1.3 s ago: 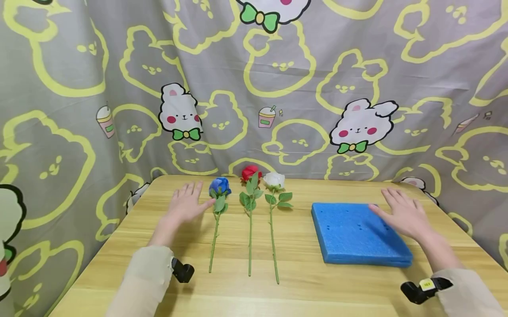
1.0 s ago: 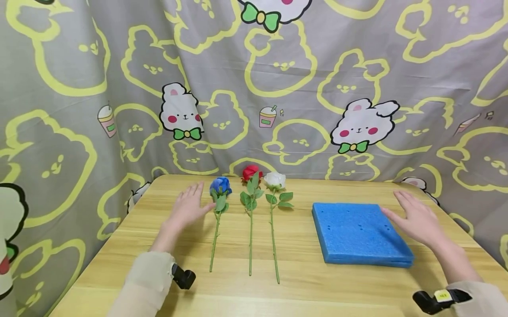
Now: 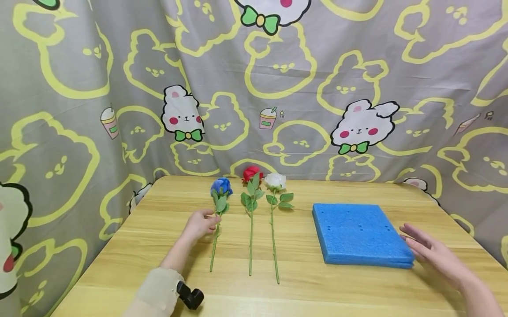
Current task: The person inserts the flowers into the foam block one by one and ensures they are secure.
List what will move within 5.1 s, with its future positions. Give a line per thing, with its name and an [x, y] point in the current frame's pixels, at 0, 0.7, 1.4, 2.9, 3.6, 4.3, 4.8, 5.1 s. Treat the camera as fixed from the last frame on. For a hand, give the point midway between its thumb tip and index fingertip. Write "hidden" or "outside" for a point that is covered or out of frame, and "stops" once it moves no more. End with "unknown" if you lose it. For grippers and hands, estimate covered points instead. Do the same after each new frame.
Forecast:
blue artificial rose: [219, 217] [221, 217] [224, 216] [252, 201] [293, 177] [340, 175] [372, 179] [386, 181]
left hand: [216, 218] [217, 226] [219, 227] [254, 208] [295, 195] [341, 190] [373, 193] [389, 192]
right hand: [409, 233] [407, 240] [405, 242] stops

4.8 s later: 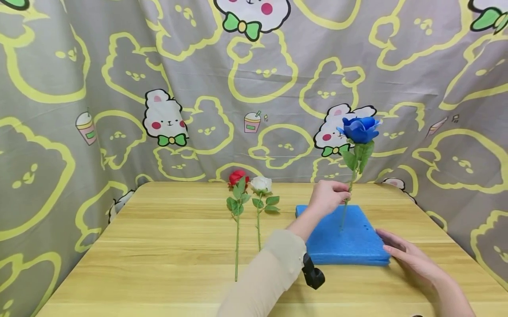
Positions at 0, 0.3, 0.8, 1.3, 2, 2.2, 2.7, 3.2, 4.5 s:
blue artificial rose: [352, 180] [365, 181] [378, 190] [380, 190] [380, 192] [379, 192] [386, 197] stops
left hand: [354, 193] [368, 192] [380, 199] [382, 198] [383, 199] [381, 201] [384, 209] [382, 208] [322, 185]

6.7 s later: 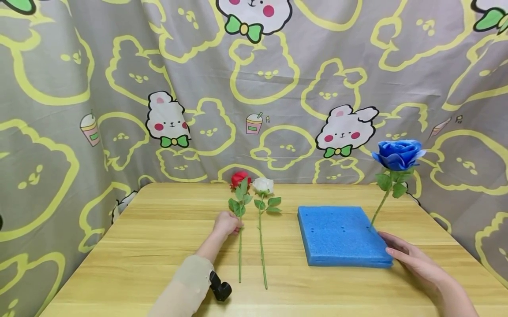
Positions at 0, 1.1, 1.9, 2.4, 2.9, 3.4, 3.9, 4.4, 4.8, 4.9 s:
red artificial rose: [240, 217] [242, 216] [242, 215] [244, 206] [257, 205] [256, 193] [268, 173] [292, 159] [325, 155] [330, 155]
left hand: [241, 226] [241, 224] [243, 223] [246, 213] [254, 209] [256, 204] [272, 194] [295, 181] [326, 178] [330, 178]

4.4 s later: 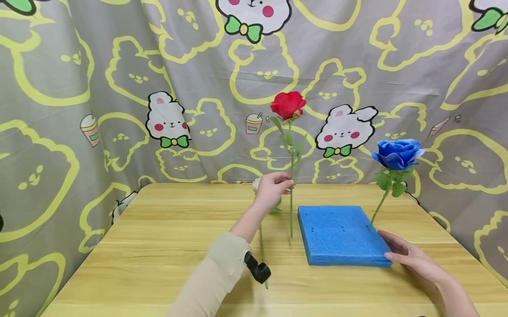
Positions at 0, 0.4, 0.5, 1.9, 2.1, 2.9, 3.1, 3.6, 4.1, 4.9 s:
red artificial rose: [292, 158] [325, 155] [330, 155] [361, 161] [361, 161] [363, 170] [362, 176] stops
left hand: [295, 180] [325, 177] [330, 178] [359, 184] [359, 184] [359, 195] [359, 198] [358, 200] [349, 202] [292, 189]

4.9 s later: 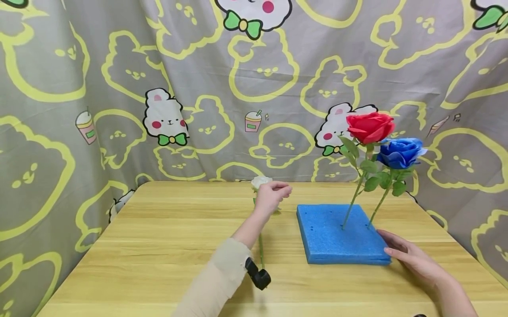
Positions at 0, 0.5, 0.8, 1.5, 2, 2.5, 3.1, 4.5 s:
white artificial rose: [260, 220] [260, 220] [260, 220] [260, 220] [261, 221] [263, 221] [272, 220] [283, 169]
left hand: [292, 188] [258, 205] [256, 215] [258, 224] [259, 222] [265, 226] [275, 226] [287, 184]

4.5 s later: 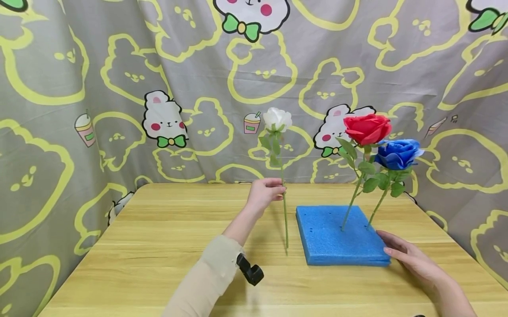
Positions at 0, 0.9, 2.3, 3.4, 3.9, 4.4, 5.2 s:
white artificial rose: [282, 171] [307, 151] [321, 157] [321, 159] [324, 164] [324, 167] [322, 169]
left hand: [286, 186] [310, 175] [322, 183] [322, 185] [324, 191] [324, 194] [324, 196]

